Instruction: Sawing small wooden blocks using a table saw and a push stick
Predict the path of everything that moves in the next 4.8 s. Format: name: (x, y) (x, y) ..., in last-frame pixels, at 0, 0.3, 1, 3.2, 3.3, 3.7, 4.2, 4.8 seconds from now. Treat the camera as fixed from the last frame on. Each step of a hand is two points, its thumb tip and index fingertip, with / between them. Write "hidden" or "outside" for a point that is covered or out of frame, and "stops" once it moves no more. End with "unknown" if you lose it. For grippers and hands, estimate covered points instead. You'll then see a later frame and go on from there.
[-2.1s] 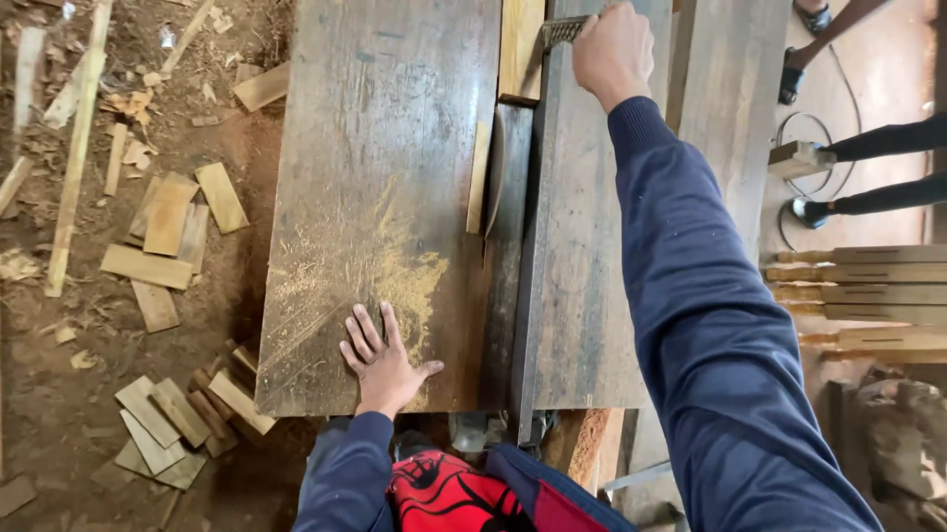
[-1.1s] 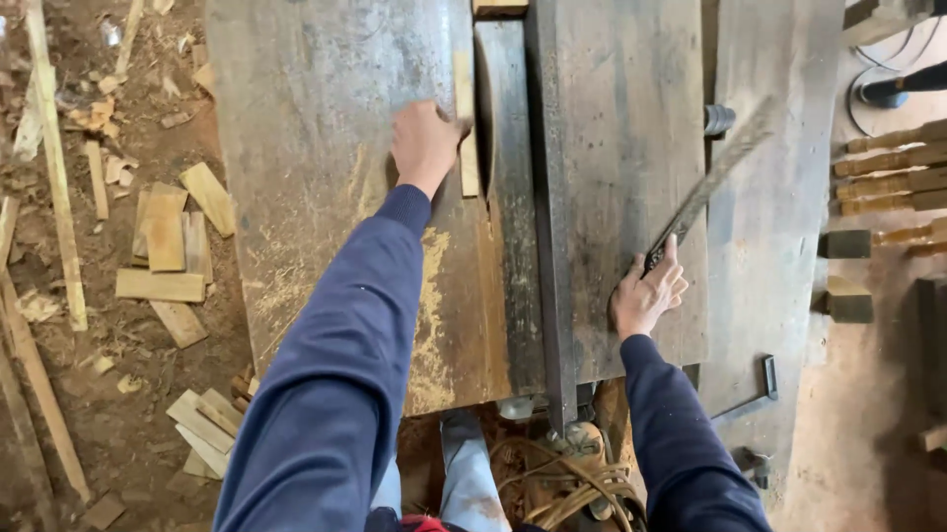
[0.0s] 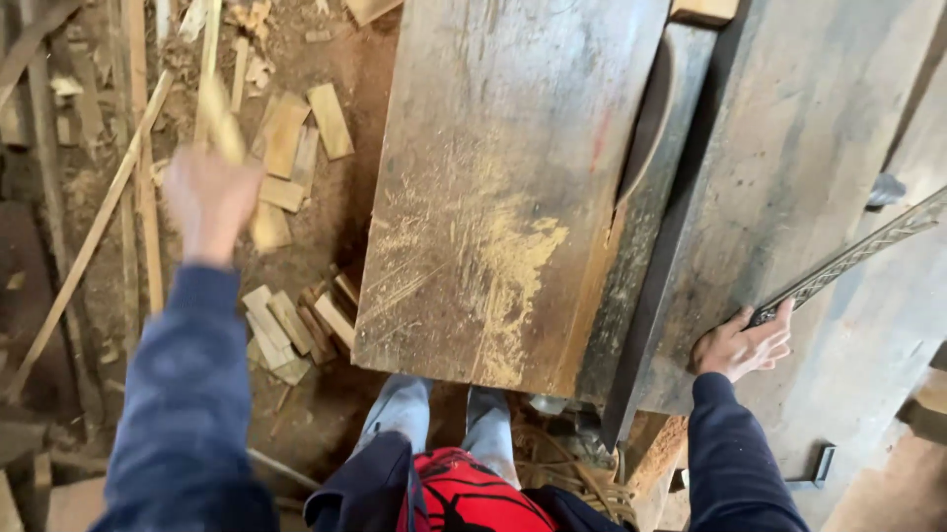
patterned metal push stick: (851, 257) (853, 249) (859, 255) hidden hidden hidden hidden (746, 287)
thin wooden offcut strip: (237, 155) (215, 255) hidden hidden hidden hidden hidden (225, 315)
red-streaked wooden block: hidden hidden hidden (389, 298) (389, 298) (389, 298) (322, 338) (442, 348)
left hand: (276, 137)/(239, 168) (237, 255)/(219, 273) outside (301, 306)/(268, 311) (362, 330)/(328, 345) (421, 314)/(401, 326) (352, 374)/(347, 358) (449, 428)/(446, 401)

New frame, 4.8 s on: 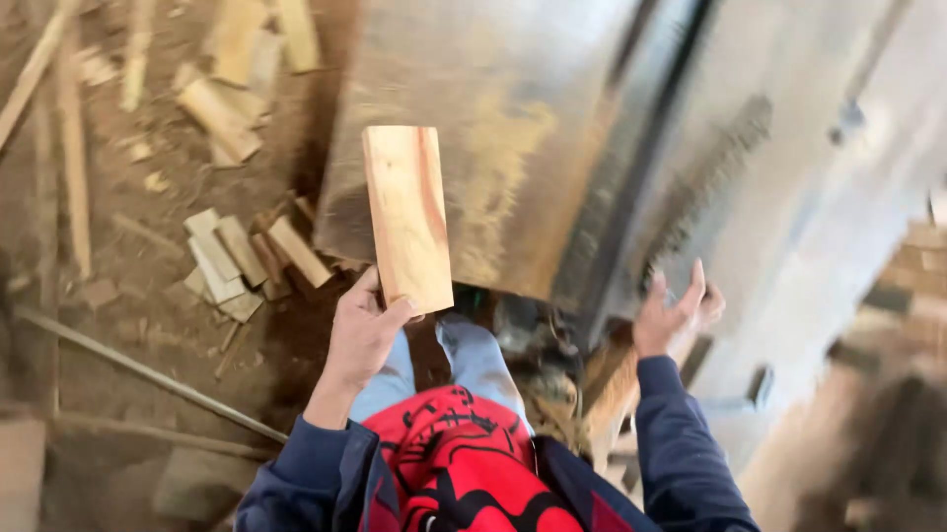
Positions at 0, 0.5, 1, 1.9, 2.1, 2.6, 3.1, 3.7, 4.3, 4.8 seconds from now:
patterned metal push stick: (707, 185) (707, 185) (707, 185) (707, 185) (707, 185) (712, 196) (645, 337) (627, 311) (633, 288) (640, 261)
red-streaked wooden block: (408, 219) (580, 235) (615, 204) (619, 161) (619, 159) (620, 163) (625, 165) (652, 163) (678, 153) (677, 135)
left hand: (413, 303)/(410, 277) (557, 332)/(575, 283) (568, 286)/(580, 219) (578, 237)/(589, 183) (575, 232)/(589, 179) (583, 221)/(600, 169) (586, 216)/(600, 183) (572, 217)/(605, 169) (643, 324)/(620, 282) (659, 316)/(641, 274)
right hand: (656, 277)/(696, 262) (573, 287)/(576, 271) (601, 299)/(609, 256) (604, 244)/(615, 204) (603, 240)/(614, 202) (660, 267)/(709, 255) (655, 441)/(667, 406) (613, 404)/(634, 374) (632, 384)/(650, 353) (635, 363)/(652, 333)

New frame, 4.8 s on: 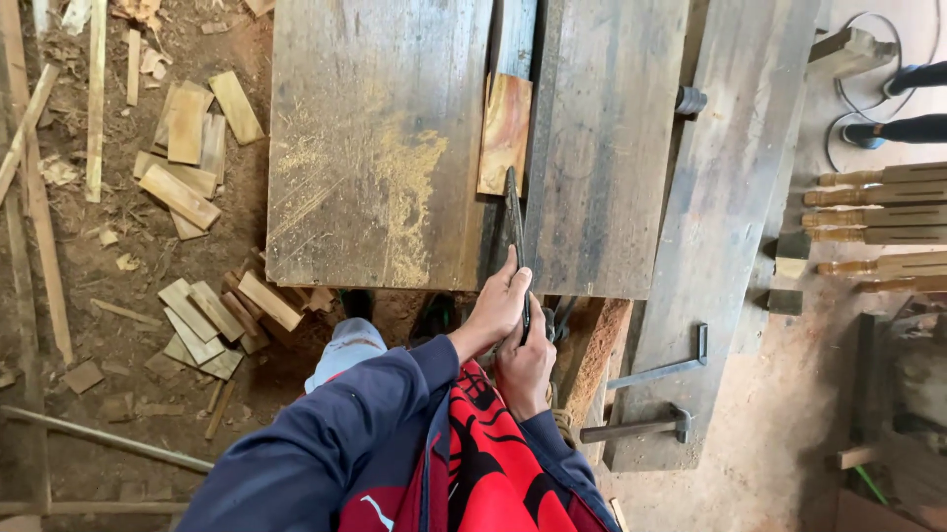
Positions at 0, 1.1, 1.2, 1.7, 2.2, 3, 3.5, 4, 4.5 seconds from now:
patterned metal push stick: (516, 236) (517, 209) (519, 208) (522, 194) (523, 185) (525, 174) (525, 163) (528, 150) (531, 130)
red-streaked wooden block: (505, 134) (506, 106) (507, 104) (511, 92) (515, 84) (520, 75) (521, 65) (524, 50) (525, 19)
left hand: (527, 273)/(518, 246) (530, 240)/(520, 217) (529, 239)/(520, 216) (532, 224)/(522, 204) (536, 214)/(526, 194) (537, 207)/(529, 185) (539, 198)/(529, 176) (543, 184)/(531, 164) (513, 171)/(510, 173)
right hand: (521, 315)/(531, 289) (524, 289)/(532, 257) (524, 286)/(532, 256) (524, 273)/(535, 245) (523, 264)/(533, 238) (521, 259)/(532, 228) (521, 250)/(532, 219) (528, 235)/(535, 206) (532, 190)/(539, 172)

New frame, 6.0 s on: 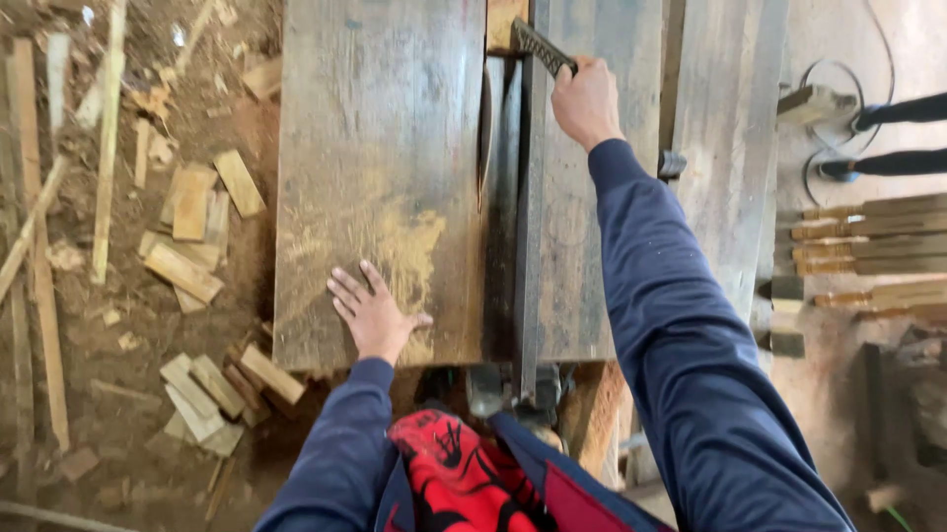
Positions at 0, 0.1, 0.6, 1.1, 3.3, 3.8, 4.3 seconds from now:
patterned metal push stick: (547, 52) (546, 33) (587, 69) (627, 105) (565, 235) hidden hidden
red-streaked wooden block: (506, 22) (505, 14) (173, 221) stops
pale yellow wooden block: (272, 374) (272, 374) (272, 374) (272, 374) (272, 374) (272, 374) (223, 356)
left hand: (434, 319)/(360, 263) (433, 318)/(358, 263) (430, 315)/(359, 258) (391, 290)/(350, 257) (124, 249)/(88, 251) (290, 361)/(261, 392) (230, 382)/(220, 360)
right hand: (566, 67)/(564, 80) (561, 54)/(565, 74) (578, 1)/(584, 9) (613, 146)/(640, 119) (563, 266)/(589, 240) unknown

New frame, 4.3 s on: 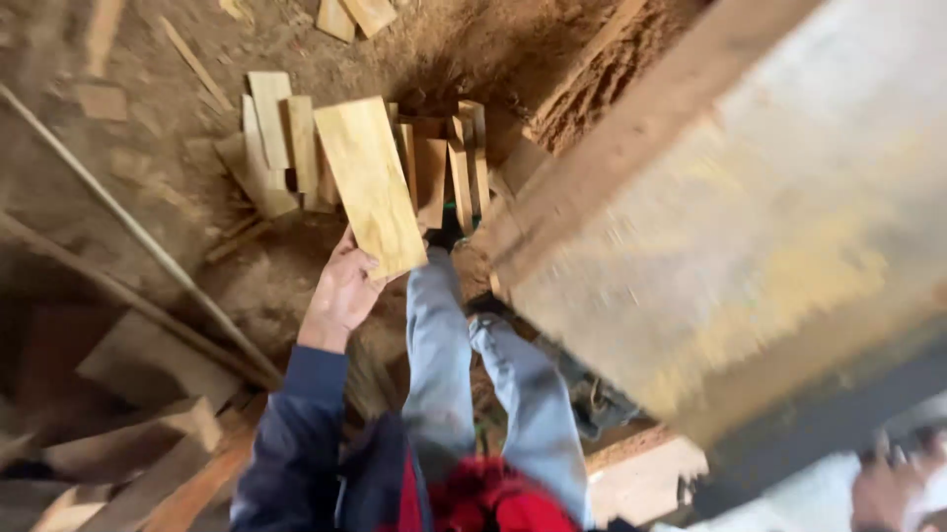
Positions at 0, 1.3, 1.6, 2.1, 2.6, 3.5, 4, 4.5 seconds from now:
pale yellow wooden block: (370, 188) (830, 400) (857, 379) (895, 360) (887, 345) outside outside outside
left hand: (383, 263)/(382, 211) (807, 466)/(845, 430) (828, 440)/(868, 405) (820, 448)/(845, 413) (827, 429)/(852, 398) (841, 421)/(878, 393) (835, 421)/(860, 386) outside/(891, 490)
right hand: (865, 432)/(929, 428) (797, 511)/(853, 498) (825, 488)/(878, 472) (867, 473)/(915, 450) (887, 508)/outside outside outside outside

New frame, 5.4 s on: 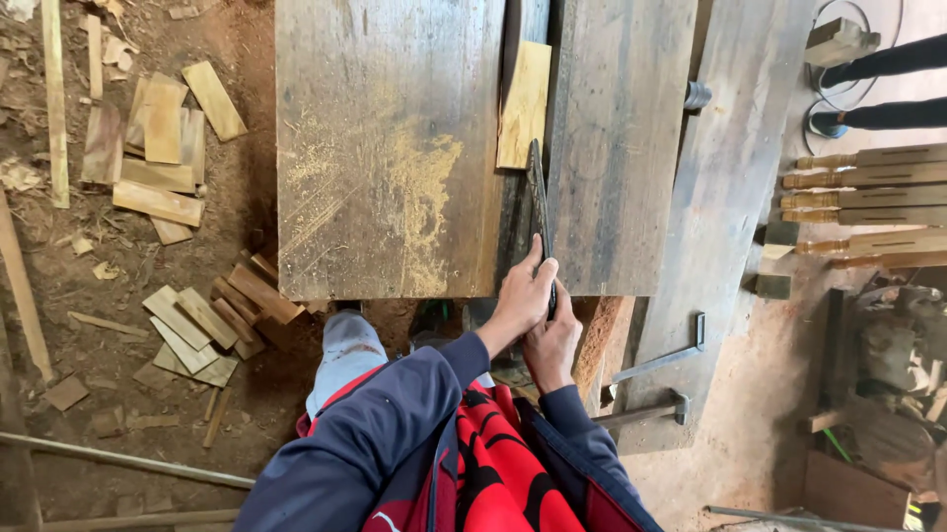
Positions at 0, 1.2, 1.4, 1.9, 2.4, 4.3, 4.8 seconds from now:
patterned metal push stick: (540, 214) (549, 176) (548, 173) (552, 161) (564, 123) outside hidden
pale yellow wooden block: (524, 105) (533, 71) (532, 67) (538, 59) (542, 8) outside hidden
left hand: (558, 262)/(547, 235) (564, 222)/(551, 199) (562, 216)/(551, 194) (564, 208)/(551, 187) (500, 205)/(493, 185) (418, 213)/(343, 169) (410, 210)/(339, 165)
right hand: (545, 300)/(551, 274) (547, 258)/(551, 236) (546, 253)/(551, 231) (550, 242)/(554, 220) (568, 184)/(568, 179) outside unknown

